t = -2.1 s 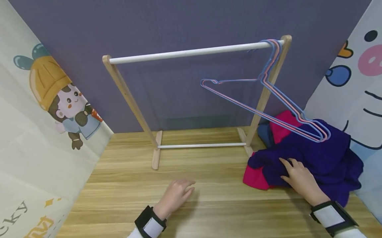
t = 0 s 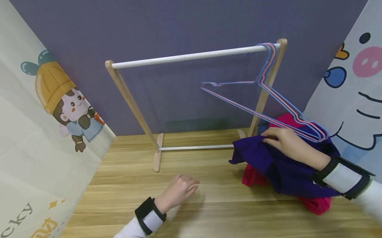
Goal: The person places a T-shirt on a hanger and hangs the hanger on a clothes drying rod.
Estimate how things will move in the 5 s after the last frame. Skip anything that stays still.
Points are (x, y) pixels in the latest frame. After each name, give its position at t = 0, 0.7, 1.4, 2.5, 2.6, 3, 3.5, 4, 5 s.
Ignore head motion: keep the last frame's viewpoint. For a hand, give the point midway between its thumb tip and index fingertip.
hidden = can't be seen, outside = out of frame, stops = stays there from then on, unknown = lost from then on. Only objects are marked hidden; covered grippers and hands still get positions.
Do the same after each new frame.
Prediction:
dark purple T-shirt: (289, 169) (273, 162) (257, 162) (251, 175) (252, 174) (261, 160) (258, 164) (257, 162) (231, 150)
left hand: (200, 187) (196, 161) (211, 147) (210, 153) (208, 151) (205, 147) (201, 144) (196, 141) (165, 124)
right hand: (265, 140) (251, 121) (229, 122) (220, 147) (223, 147) (234, 169) (236, 190) (243, 184) (248, 136)

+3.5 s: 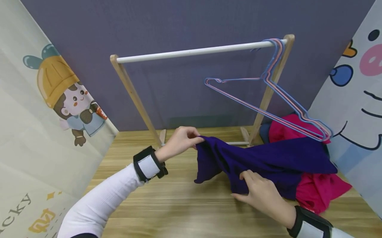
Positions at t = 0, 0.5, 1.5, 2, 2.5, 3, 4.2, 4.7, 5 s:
dark purple T-shirt: (263, 162) (261, 160) (236, 148) (212, 138) (212, 147) (215, 158) (214, 168) stops
left hand: (204, 141) (199, 138) (167, 120) (147, 107) (160, 116) (177, 127) (189, 137) stops
right hand: (238, 188) (245, 182) (252, 133) (239, 115) (245, 121) (251, 132) (289, 102) (295, 98) (292, 96)

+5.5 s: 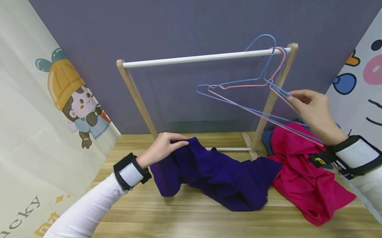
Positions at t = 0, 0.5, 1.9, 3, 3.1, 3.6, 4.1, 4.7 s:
dark purple T-shirt: (215, 175) (216, 174) (221, 179) (222, 178) (222, 178) (219, 177) (218, 178) (216, 175)
blue wire hanger: (263, 79) (265, 90) (266, 120) (247, 131) (245, 132) (231, 138) (212, 140) (205, 136)
left hand: (190, 143) (187, 140) (184, 148) (193, 148) (193, 147) (196, 146) (202, 146) (203, 138)
right hand: (293, 95) (297, 104) (299, 128) (277, 141) (276, 142) (260, 147) (242, 148) (236, 142)

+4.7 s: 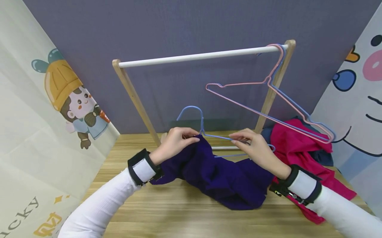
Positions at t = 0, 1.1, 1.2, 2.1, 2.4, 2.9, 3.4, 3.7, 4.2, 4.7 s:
dark purple T-shirt: (214, 174) (205, 165) (204, 164) (206, 165) (208, 163) (212, 163) (215, 164) (218, 165) (223, 168) (224, 169)
blue wire hanger: (202, 135) (193, 125) (192, 123) (185, 121) (182, 123) (182, 128) (183, 134) (190, 136) (198, 135) (199, 132)
left hand: (201, 137) (191, 129) (189, 128) (183, 125) (180, 127) (180, 132) (182, 139) (188, 139) (195, 138) (198, 135)
right hand: (233, 141) (217, 153) (215, 152) (227, 155) (237, 154) (255, 153) (263, 151) (258, 145) (245, 140) (237, 142)

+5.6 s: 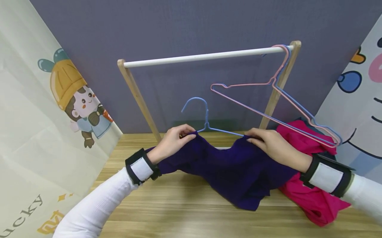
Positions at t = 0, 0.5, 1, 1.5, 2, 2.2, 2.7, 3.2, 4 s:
dark purple T-shirt: (228, 167) (228, 164) (228, 163) (228, 174) (221, 180) (217, 181) (205, 176) (189, 172) (175, 165)
blue wire hanger: (207, 128) (214, 124) (216, 125) (214, 133) (208, 137) (203, 138) (180, 133) (159, 116) (145, 86)
left hand: (197, 134) (190, 136) (181, 139) (176, 136) (175, 131) (175, 128) (170, 121) (157, 108) (143, 127)
right hand: (249, 139) (257, 137) (260, 142) (257, 165) (251, 191) (243, 197) (215, 195) (187, 180) (160, 137)

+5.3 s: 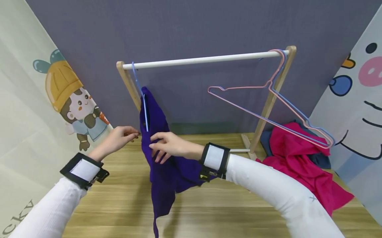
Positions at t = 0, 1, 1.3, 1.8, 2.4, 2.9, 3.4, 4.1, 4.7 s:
dark purple T-shirt: (166, 169) (164, 153) stops
left hand: (137, 134) (168, 107) (204, 111) (254, 129) (266, 158) (253, 165) (244, 171) (230, 172) (223, 171)
right hand: (150, 145) (233, 158) (255, 158) (279, 161) (296, 167) (298, 173) (299, 172) (293, 160) (285, 145)

